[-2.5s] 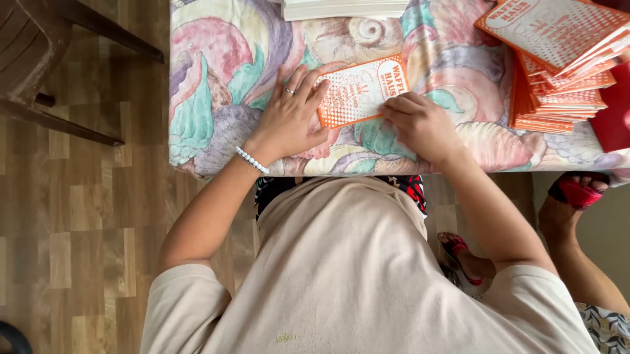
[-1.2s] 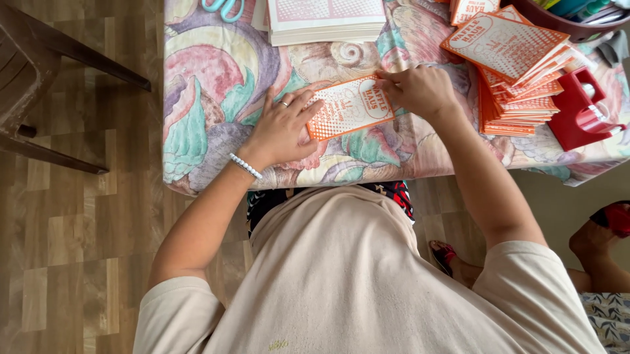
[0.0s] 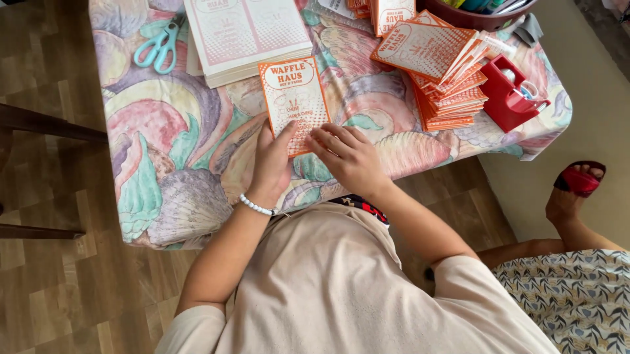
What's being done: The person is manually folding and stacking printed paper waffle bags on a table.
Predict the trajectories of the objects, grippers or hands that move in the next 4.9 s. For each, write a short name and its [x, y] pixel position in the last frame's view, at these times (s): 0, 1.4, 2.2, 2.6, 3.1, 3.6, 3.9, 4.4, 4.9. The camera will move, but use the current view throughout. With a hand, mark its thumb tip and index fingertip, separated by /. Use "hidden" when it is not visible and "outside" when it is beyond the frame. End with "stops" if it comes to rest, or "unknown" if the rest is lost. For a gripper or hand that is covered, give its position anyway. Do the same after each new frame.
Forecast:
folded orange waffle bag: [294, 104] [432, 40] stops
thin bunch of unfolded printed sheets: [248, 25] [248, 25] [225, 11] [245, 28] [246, 19] [248, 18] outside [274, 99] [273, 120]
left hand: [294, 121]/[286, 106] [284, 147]/[283, 127] [250, 64]/[245, 64] [250, 53]/[244, 50] [254, 51]/[251, 59] [254, 53]/outside [263, 55]/[207, 8] [254, 116]/[256, 113] [248, 120]/[251, 124]
right hand: [315, 145]/[306, 141] [261, 65]/[253, 48] [269, 23]/[272, 29] [266, 48]/[260, 30] [266, 37]/[261, 24] [267, 36]/[257, 29] outside [298, 142]/[305, 119] [315, 119]/[328, 109]

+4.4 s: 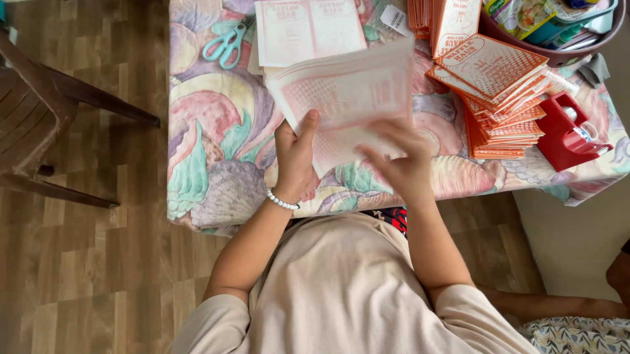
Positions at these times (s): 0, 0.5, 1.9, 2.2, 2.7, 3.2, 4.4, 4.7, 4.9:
thin bunch of unfolded printed sheets: [345, 103] [353, 118] [350, 118] [347, 125] [336, 118] [348, 123] stops
left hand: [311, 117]/[312, 114] [314, 120]/[315, 124] [296, 128]/[304, 128] [304, 112]/[310, 110] [293, 124]/[261, 86] [290, 122]/[292, 126] [297, 120]/[300, 122] stops
right hand: [356, 148]/[367, 127] [370, 128]/[385, 120] [366, 127]/[382, 113] [380, 141]/[482, 66] [368, 117]/[386, 126] [376, 117]/[388, 119] [361, 119]/[375, 88] [335, 102]/[330, 91] [337, 98]/[338, 88]

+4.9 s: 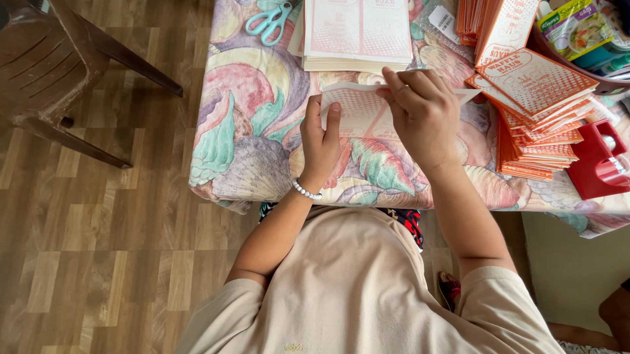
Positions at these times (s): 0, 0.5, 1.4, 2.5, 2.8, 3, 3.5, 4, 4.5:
thin bunch of unfolded printed sheets: [384, 112] [381, 112] [379, 160] stops
left hand: [331, 107]/[336, 109] [334, 108]/[333, 116] [327, 119]/[333, 116] [329, 122]/[340, 123] [331, 123]/[335, 127] [331, 122]/[334, 127] [334, 120]/[335, 126] [334, 121]/[333, 126] [331, 130]/[358, 111]
right hand: [380, 85]/[383, 74] [388, 79]/[385, 78] [377, 116]/[372, 110] [373, 124]/[371, 126] [369, 124]/[368, 125] [371, 124]/[362, 121] [370, 124]/[359, 122] stops

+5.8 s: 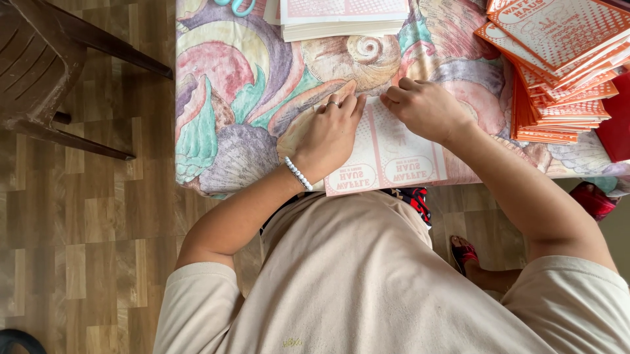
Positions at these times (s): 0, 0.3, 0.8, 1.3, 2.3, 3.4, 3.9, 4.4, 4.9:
left hand: [346, 126]/[361, 97] [345, 123]/[361, 97] [348, 125]/[360, 99] [356, 120]/[370, 97] [369, 120]/[385, 94] [380, 114]/[393, 95] [379, 113]/[393, 97] [377, 113]/[392, 94] [392, 97]/[402, 86]
right hand: [392, 100]/[397, 105] [388, 99]/[392, 103] [383, 101]/[387, 100] [402, 100]/[406, 105] [420, 94]/[423, 104] [423, 90]/[422, 95] [417, 94]/[413, 95] [455, 90]/[431, 88] [490, 134]/[497, 103]

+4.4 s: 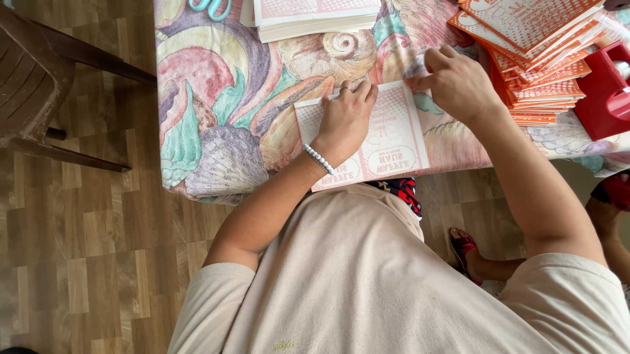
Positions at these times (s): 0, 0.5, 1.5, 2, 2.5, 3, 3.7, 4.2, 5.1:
thin bunch of unfolded printed sheets: [360, 137] [358, 137] [343, 95] [343, 146] [331, 134] [330, 131] stops
left hand: [356, 109]/[369, 89] [371, 92]/[380, 81] [275, 90]/[283, 112] [282, 108]/[278, 139] [292, 104]/[284, 130] [269, 116]/[271, 94] [274, 115]/[273, 91] [272, 116]/[273, 97] [283, 124]/[273, 115]
right hand: [431, 81]/[408, 81] [465, 122]/[468, 91] [366, 87]/[395, 45] [380, 90]/[444, 36] [292, 78]/[296, 79] [282, 85]/[283, 85] [280, 87]/[278, 83] [289, 93]/[285, 97] [306, 87]/[310, 84]

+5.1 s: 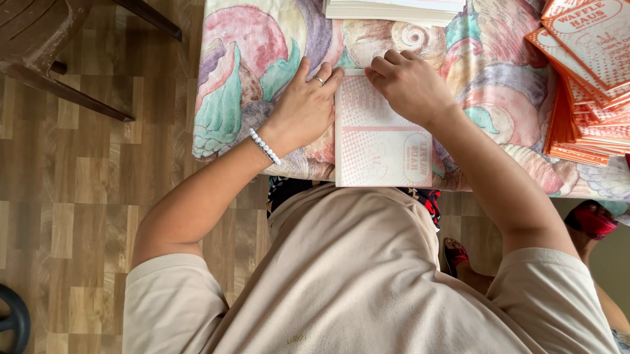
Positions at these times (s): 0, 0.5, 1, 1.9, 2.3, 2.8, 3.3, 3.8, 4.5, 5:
left hand: [340, 112]/[327, 99] [341, 86]/[358, 63] [347, 98]/[352, 70] [365, 103]/[369, 77] [369, 102]/[371, 76] [380, 104]/[382, 68] [376, 102]/[382, 69] [378, 104]/[387, 68] [379, 95]/[375, 59] [362, 95]/[375, 81]
right hand: [373, 77]/[375, 74] [373, 74]/[376, 75] [391, 73]/[399, 81] [410, 77]/[409, 87] [403, 77]/[389, 71] [427, 77]/[416, 75] [432, 77]/[399, 64] [423, 78]/[399, 70] [468, 75]/[450, 56] [416, 121]/[451, 70]

